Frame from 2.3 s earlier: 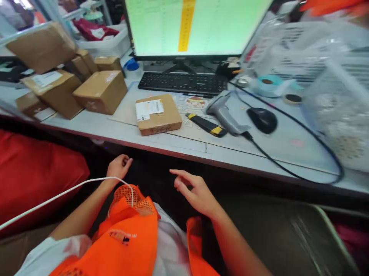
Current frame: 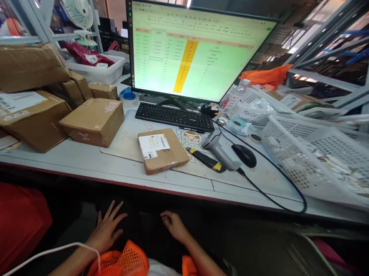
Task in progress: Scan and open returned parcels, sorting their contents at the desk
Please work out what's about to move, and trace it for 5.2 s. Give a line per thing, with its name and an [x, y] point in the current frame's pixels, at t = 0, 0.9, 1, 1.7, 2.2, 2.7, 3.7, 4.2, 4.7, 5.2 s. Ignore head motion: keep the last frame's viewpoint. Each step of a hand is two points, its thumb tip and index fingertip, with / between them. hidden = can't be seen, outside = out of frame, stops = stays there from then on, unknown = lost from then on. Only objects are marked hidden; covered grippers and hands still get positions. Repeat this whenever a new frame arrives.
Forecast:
flat cardboard parcel with white label: [163, 150] [163, 150] [163, 150] [163, 150] [163, 150] [162, 149] [144, 139] [147, 146] [145, 149] [148, 144]
gray barcode scanner: [220, 152] [216, 139] [219, 133] [215, 133] hidden hidden [233, 155] stops
black and yellow utility knife: [206, 159] [206, 159] [206, 159] [206, 159] [206, 159] [206, 159] [198, 154] [186, 156] [180, 167] [190, 179]
left hand: [119, 228]/[129, 213] [157, 170]/[159, 153] [157, 169]/[158, 154] [155, 170]/[157, 153] [154, 167]/[155, 150] [154, 167]/[155, 150] [130, 135]/[131, 146] [142, 129]/[140, 121] [143, 129]/[144, 128] [132, 126]/[134, 125]
right hand: [163, 218]/[159, 217] [216, 149]/[219, 147] [218, 142]/[220, 145] [212, 141]/[217, 143] [200, 128]/[198, 122] [190, 120]/[194, 122] [199, 156]/[201, 148] [188, 151]/[182, 141] [184, 161]/[177, 151] [195, 175]/[187, 163]

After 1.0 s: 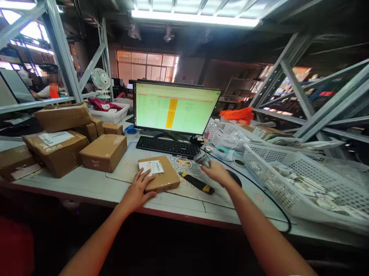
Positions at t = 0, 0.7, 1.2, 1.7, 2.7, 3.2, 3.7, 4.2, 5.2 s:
flat cardboard parcel with white label: [159, 173] [159, 173] [159, 173] [158, 173] [143, 164] [145, 171] [143, 174] [146, 169] [157, 174]
gray barcode scanner: [202, 159] [200, 159] hidden hidden [206, 172] stops
black and yellow utility knife: [197, 182] [197, 182] [197, 182] [197, 182] [189, 178] [179, 181] [175, 191] [184, 202] [181, 173]
left hand: [153, 192]/[154, 177] [152, 192]/[153, 176] [151, 190]/[152, 174] [151, 190]/[151, 174] [132, 160]/[132, 170] [141, 156]/[140, 150] [142, 156]/[143, 156] [133, 155]/[135, 154] [154, 189]/[151, 171]
right hand: [203, 167]/[206, 169] [198, 166]/[204, 168] [188, 155]/[187, 151] [180, 149]/[184, 151] [189, 179]/[190, 172] [179, 174]/[174, 166] [176, 183]/[171, 175] [185, 195]/[179, 185] [181, 177]/[179, 169]

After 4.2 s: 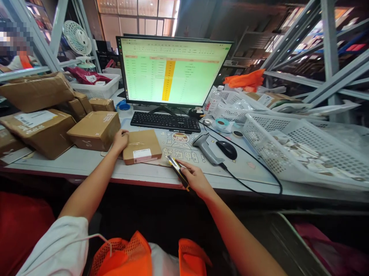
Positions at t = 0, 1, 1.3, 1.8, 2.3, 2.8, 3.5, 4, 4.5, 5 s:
flat cardboard parcel with white label: [142, 146] [152, 150] [152, 150] [153, 150] [152, 151] [152, 150] [153, 156] [151, 150] [152, 150] [152, 147]
black and yellow utility knife: [179, 173] [177, 147] [173, 163] [177, 146] [178, 161] [176, 158] [152, 133] [190, 143] [196, 151] [203, 160]
left hand: [127, 133]/[129, 132] [150, 164]/[147, 147] [151, 164]/[147, 148] [150, 163]/[148, 148] [150, 164]/[148, 148] [151, 163]/[148, 147] [154, 162]/[154, 157] stops
right hand: [181, 167]/[175, 159] [178, 152]/[175, 144] [172, 165]/[170, 155] [175, 149]/[176, 145] [176, 163]/[175, 156] [174, 161]/[173, 156] [140, 140]/[141, 142] [185, 146]/[182, 149] [156, 146]/[155, 133] [156, 123]/[156, 121]

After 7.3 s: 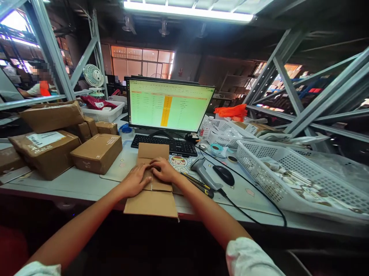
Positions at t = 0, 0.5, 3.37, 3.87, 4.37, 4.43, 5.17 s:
gray barcode scanner: [205, 174] [205, 174] [205, 174] [205, 174] [205, 174] [205, 174] [178, 177]
thin pale tan product box: hidden hidden hidden hidden [134, 161] [136, 161] [141, 163]
right hand: [152, 169]/[149, 169] [145, 175]/[147, 175] unknown

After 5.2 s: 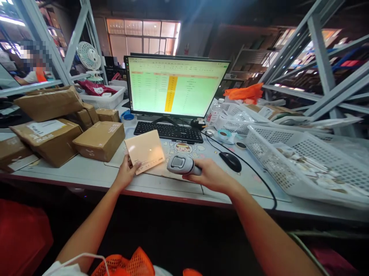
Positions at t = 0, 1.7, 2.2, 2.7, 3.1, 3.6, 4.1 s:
gray barcode scanner: [183, 165] hidden hidden [216, 160] stops
thin pale tan product box: [145, 151] [55, 195] hidden hidden hidden hidden hidden
taped brown carton with white print: [99, 140] [99, 140] [99, 140] [99, 140] [99, 140] [102, 142] [111, 141]
left hand: [142, 161]/[136, 154] [20, 213]/[22, 195] unknown

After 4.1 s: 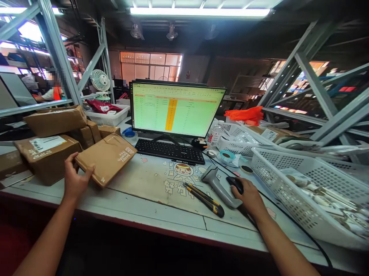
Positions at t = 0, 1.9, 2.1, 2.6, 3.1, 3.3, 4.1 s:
gray barcode scanner: [219, 186] [187, 188] [200, 163] [215, 190] stops
black and yellow utility knife: [205, 199] [205, 199] [205, 199] [205, 199] [205, 199] [205, 199] [183, 191]
taped brown carton with white print: [107, 159] [164, 222] [155, 195] [146, 178] [146, 178] [146, 177] [125, 171]
left hand: [94, 165]/[79, 153] [138, 244]/[145, 257] [137, 216]/[122, 181] [134, 190]/[119, 163] [134, 189]/[119, 163] [134, 190]/[119, 163] [126, 181]/[133, 157]
right hand: [232, 185]/[233, 178] [192, 199]/[194, 192] [201, 175]/[204, 178] [208, 165]/[211, 162] [185, 159]/[188, 158] [178, 154]/[183, 157] [183, 185]/[180, 174]

